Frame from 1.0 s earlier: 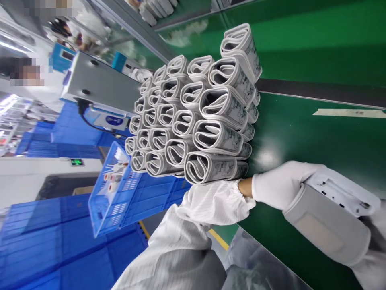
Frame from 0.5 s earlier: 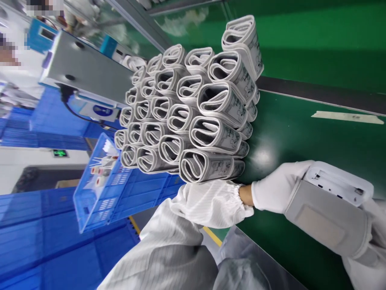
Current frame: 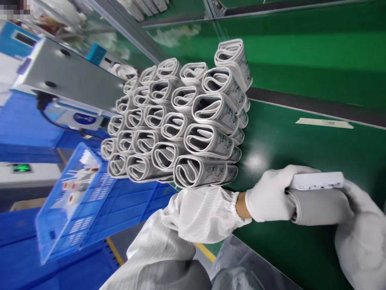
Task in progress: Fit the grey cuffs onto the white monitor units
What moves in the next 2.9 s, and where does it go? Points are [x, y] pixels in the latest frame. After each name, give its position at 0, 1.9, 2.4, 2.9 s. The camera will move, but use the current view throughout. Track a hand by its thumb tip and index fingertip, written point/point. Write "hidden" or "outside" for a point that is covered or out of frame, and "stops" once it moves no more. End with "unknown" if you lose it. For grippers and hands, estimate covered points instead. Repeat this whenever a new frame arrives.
white monitor unit with grey cuff attached: [318, 197] outside stops
left hand: [307, 206]/[319, 174] outside unknown
right hand: [355, 214]/[344, 182] outside [378, 257]/outside outside

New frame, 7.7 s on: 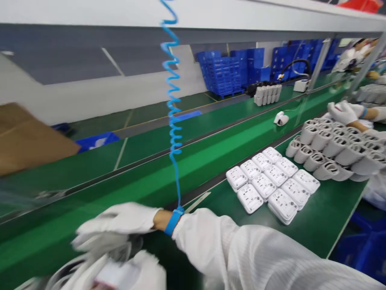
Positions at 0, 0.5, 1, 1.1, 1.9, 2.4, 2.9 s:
white monitor unit: hidden [148, 284] [198, 236] [198, 235] [115, 223] [29, 246] hidden
rolled grey cuff: hidden [138, 182] [161, 194] [162, 194] [139, 161] [100, 170] [23, 240]

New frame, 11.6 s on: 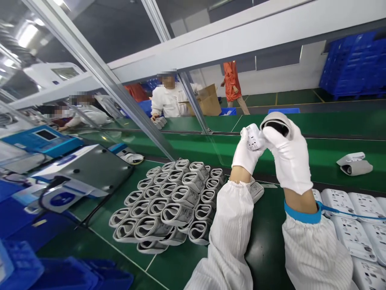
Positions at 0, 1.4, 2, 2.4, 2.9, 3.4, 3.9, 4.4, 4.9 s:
white monitor unit: [254, 137] [242, 131] [247, 132] [244, 129] [247, 127] [255, 128] [260, 130] [266, 132] [269, 132]
rolled grey cuff: [277, 126] [272, 132] [272, 134] [269, 135] [269, 136] [278, 138] [282, 139] [286, 138] [290, 138]
left hand: [246, 126]/[253, 124] [228, 120]/[230, 110] [233, 123]/[235, 104] [232, 121]/[235, 101] [240, 124]/[245, 101] [263, 134]/[258, 100] [278, 139]/[261, 100] [287, 141]/[269, 108] [282, 148]/[276, 111]
right hand: [262, 128]/[281, 114] [262, 147]/[269, 111] [255, 151]/[273, 109] [253, 152]/[268, 108] [253, 154]/[267, 107] [262, 158]/[275, 108] [267, 156]/[279, 109] [274, 154]/[283, 116] [276, 154]/[288, 114]

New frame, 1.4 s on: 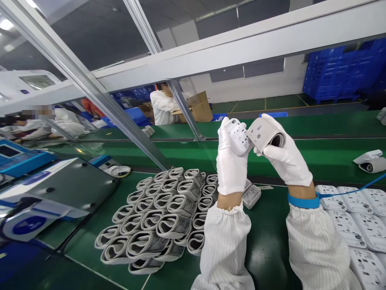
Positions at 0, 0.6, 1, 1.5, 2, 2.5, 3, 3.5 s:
white monitor unit: [238, 136] [243, 136] [241, 135] [244, 132] [251, 133] [256, 135] [260, 136] [263, 136]
rolled grey cuff: [265, 135] [266, 137] [263, 139] [264, 140] [272, 141] [276, 141] [278, 141] [282, 140]
left hand: [224, 126]/[225, 117] [230, 129]/[231, 111] [230, 128]/[231, 109] [238, 130]/[241, 110] [259, 138]/[252, 108] [273, 141]/[255, 108] [280, 143]/[262, 115] [276, 150]/[268, 117]
right hand: [258, 150]/[262, 117] [252, 154]/[265, 115] [250, 155]/[261, 114] [250, 157]/[260, 113] [258, 160]/[267, 115] [263, 158]/[270, 115] [269, 156]/[274, 121] [270, 156]/[278, 119]

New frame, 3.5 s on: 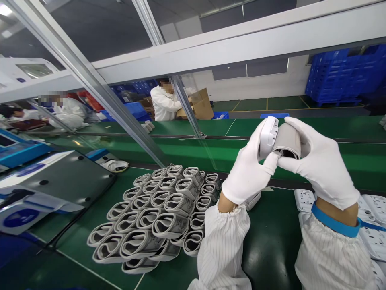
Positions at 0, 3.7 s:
white monitor unit: [268, 136] [232, 144]
rolled grey cuff: [287, 141] [227, 169]
left hand: [281, 151]/[274, 116] [232, 153]/[231, 151]
right hand: [275, 157]/[284, 119] [242, 162]/[240, 157]

